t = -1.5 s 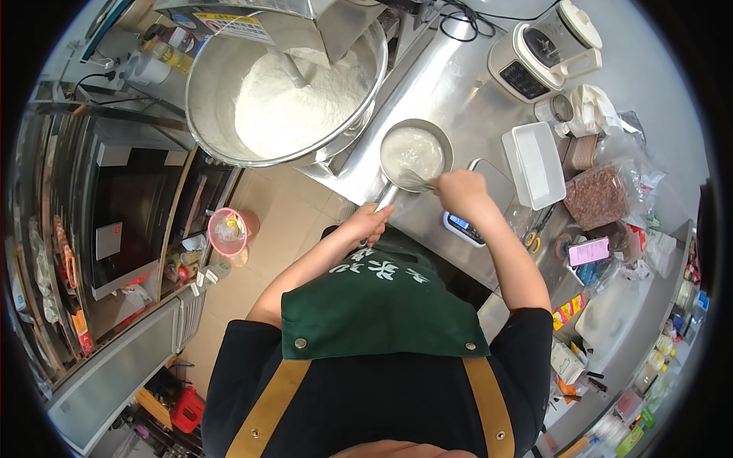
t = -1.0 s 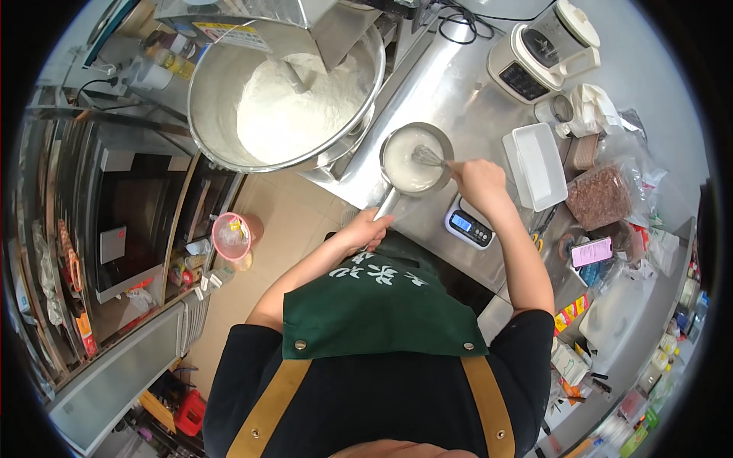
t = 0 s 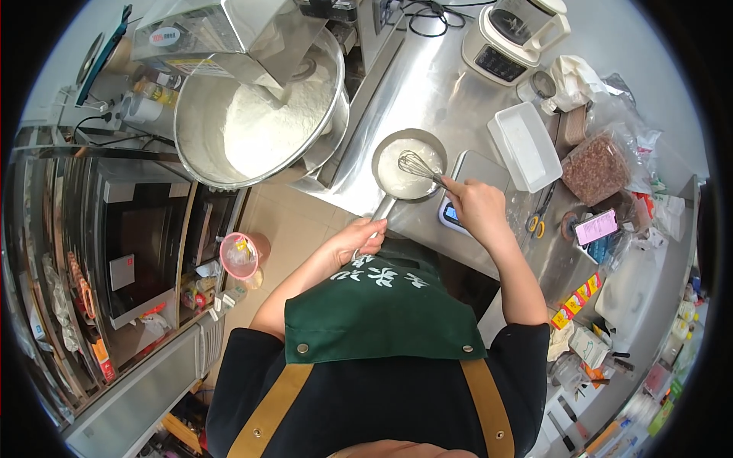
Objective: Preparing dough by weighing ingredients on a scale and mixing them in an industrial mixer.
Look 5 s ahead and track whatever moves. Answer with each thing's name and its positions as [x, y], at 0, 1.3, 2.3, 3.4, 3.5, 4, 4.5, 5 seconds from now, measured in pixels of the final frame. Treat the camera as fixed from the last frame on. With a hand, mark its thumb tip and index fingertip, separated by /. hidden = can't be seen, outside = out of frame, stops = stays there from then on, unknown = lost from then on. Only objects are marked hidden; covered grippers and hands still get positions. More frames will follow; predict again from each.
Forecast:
wire whisk: [425, 171] [423, 180] [404, 160] [416, 143] [418, 176] [421, 162] [421, 150] [413, 158]
right hand: [453, 194]/[447, 182] [442, 178]/[436, 176] [431, 175]/[429, 176] [438, 164]/[434, 163] [441, 173]/[436, 172] stops

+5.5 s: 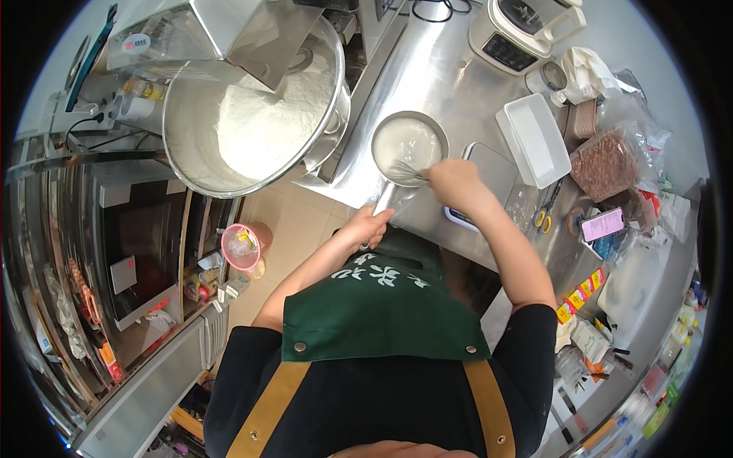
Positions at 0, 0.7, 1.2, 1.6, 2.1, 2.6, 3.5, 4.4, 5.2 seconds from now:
steel saucepan: [409, 150] [408, 149] [408, 147] [407, 159] [350, 214] [147, 243] [132, 174] [140, 182] [133, 167]
wire whisk: [411, 173] [411, 153] [428, 162] [445, 162] [407, 204] [376, 141] [408, 146] [382, 164] [383, 175]
left hand: [393, 210]/[383, 220] [391, 209]/[382, 219] [390, 206]/[383, 213] [379, 228]/[371, 236] [305, 338]/[294, 353] [191, 333]/[210, 344] [165, 270]/[178, 286] [169, 257]/[183, 270] [162, 237]/[176, 247]
right hand: [447, 176]/[440, 174] [435, 170]/[428, 166] [454, 170]/[445, 166] [478, 192]/[470, 177] [494, 241]/[479, 211] [473, 203]/[454, 162] [470, 193]/[458, 160] [445, 202]/[432, 173] [443, 213]/[429, 186]

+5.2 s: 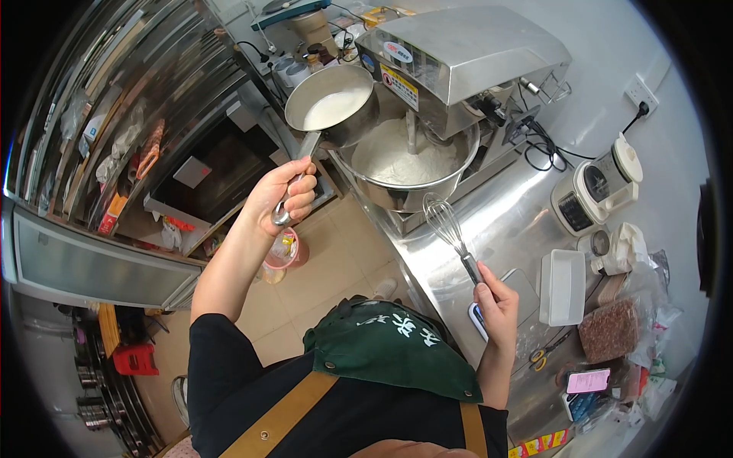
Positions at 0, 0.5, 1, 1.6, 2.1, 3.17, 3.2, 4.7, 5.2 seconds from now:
steel saucepan: [332, 105] [332, 96] [335, 93] [326, 88] [327, 97] [347, 112] [347, 111] [425, 233] [497, 216]
wire whisk: [455, 238] [458, 242] [459, 247] [449, 243] [442, 242] [420, 209] [420, 209] [423, 257] [531, 208]
left hand: [304, 158]/[309, 171] [319, 168]/[313, 180] [317, 169]/[312, 173] [307, 171]/[306, 166] [304, 187]/[296, 177] [301, 187]/[297, 178] [300, 187]/[297, 177] [367, 307]/[367, 301] [467, 254]/[460, 257]
right hand: [479, 285]/[479, 263] [481, 291]/[483, 268] [483, 294]/[485, 272] [480, 290]/[480, 268] [474, 287]/[474, 264] [458, 257]/[458, 231] [459, 257]/[459, 231] [476, 299]/[477, 273] [494, 325]/[518, 321]

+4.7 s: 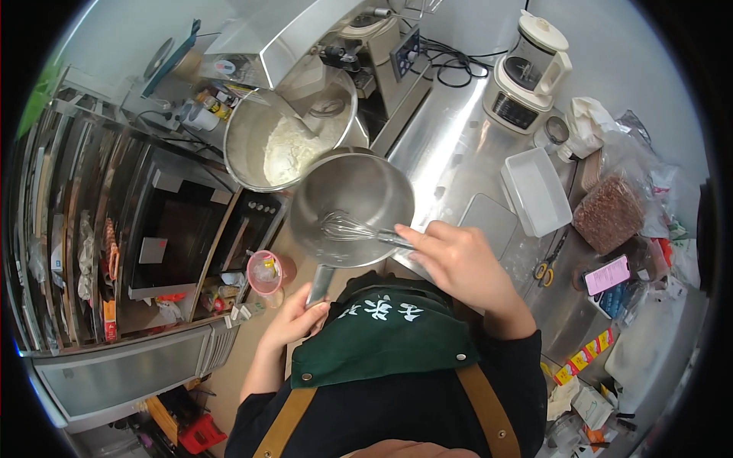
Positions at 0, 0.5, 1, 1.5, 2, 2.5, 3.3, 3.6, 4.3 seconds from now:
steel saucepan: [350, 210] [432, 151] [453, 132] stops
wire whisk: [364, 231] [465, 126] stops
glass jar of white powder with flip lid: [552, 133] [552, 133] [552, 133] [552, 133] [545, 131] [570, 119] [424, 215] [378, 229] [334, 238]
small white plastic spoon: hidden hidden hidden hidden hidden hidden hidden [394, 231] [358, 246]
left hand: [328, 305]/[327, 298] [418, 204]/[413, 209] [441, 175]/[436, 177] [531, 162]/[525, 148] [536, 148]/[526, 148] [553, 132]/[546, 133] [404, 235]/[412, 234] [374, 259]/[376, 253] [341, 271]/[338, 268]
right hand: [419, 256]/[405, 229] [478, 262]/[503, 247] [477, 267]/[493, 258] [491, 280]/[486, 297] [479, 290]/[473, 307] [488, 282]/[483, 299] [456, 216]/[455, 204] [414, 229]/[414, 225] [365, 245]/[374, 247]

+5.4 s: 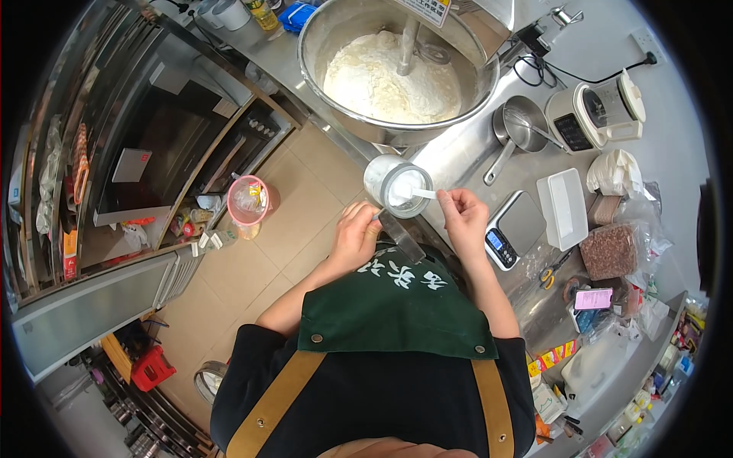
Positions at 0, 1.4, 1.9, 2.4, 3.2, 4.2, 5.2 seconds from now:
glass jar of white powder with flip lid: [399, 185] [382, 188] [384, 191] [433, 190] [599, 171] [592, 171] [592, 171]
small white plastic spoon: [421, 192] [462, 83] [459, 90] [476, 189] hidden hidden hidden
left hand: [382, 220]/[379, 219] [367, 220]/[366, 217] [369, 222]/[366, 221] [405, 212]/[409, 203] [598, 162]/[581, 172] [379, 191]/[374, 195] [255, 16]/[250, 8]
right hand: [441, 193]/[441, 202] [495, 83]/[493, 94] [495, 94]/[493, 105] [507, 189]/[502, 196] [512, 316]/[507, 314] [504, 226]/[502, 227] [380, 197]/[383, 200]

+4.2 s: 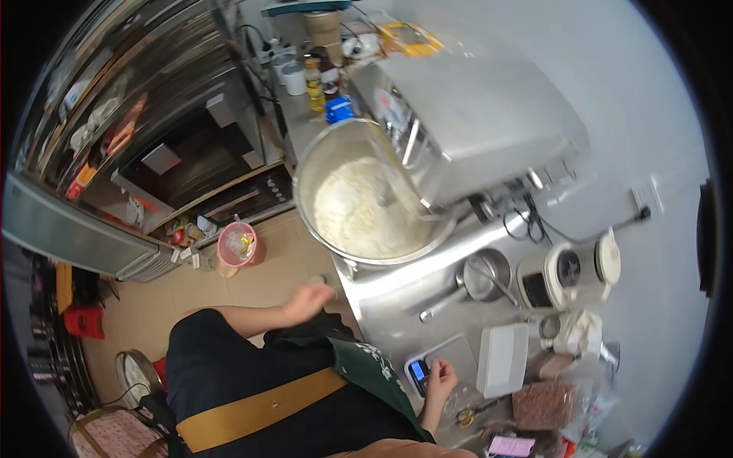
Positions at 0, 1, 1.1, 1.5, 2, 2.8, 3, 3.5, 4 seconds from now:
oil bottle with green label: [314, 87] [310, 101] [299, 109] [248, 199] [279, 288] [297, 289] [295, 289] [301, 286] [377, 295]
gold bottle cap: hidden hidden hidden hidden [261, 265] [280, 266] [275, 264] [282, 259] [271, 216]
left hand: [332, 293]/[328, 294] [309, 95]/[309, 86] [296, 105]/[297, 95] [246, 198]/[257, 186] [255, 277]/[270, 266] [269, 273]/[293, 265] [267, 273]/[293, 260] [269, 266]/[290, 256] [265, 232]/[276, 212]
right hand: [435, 361]/[434, 362] [334, 298]/[337, 302] [331, 290]/[335, 293] [278, 251]/[296, 231] [282, 304]/[301, 286] [301, 299]/[324, 289] [302, 300]/[324, 290] [308, 301]/[330, 289] [362, 310]/[390, 299]

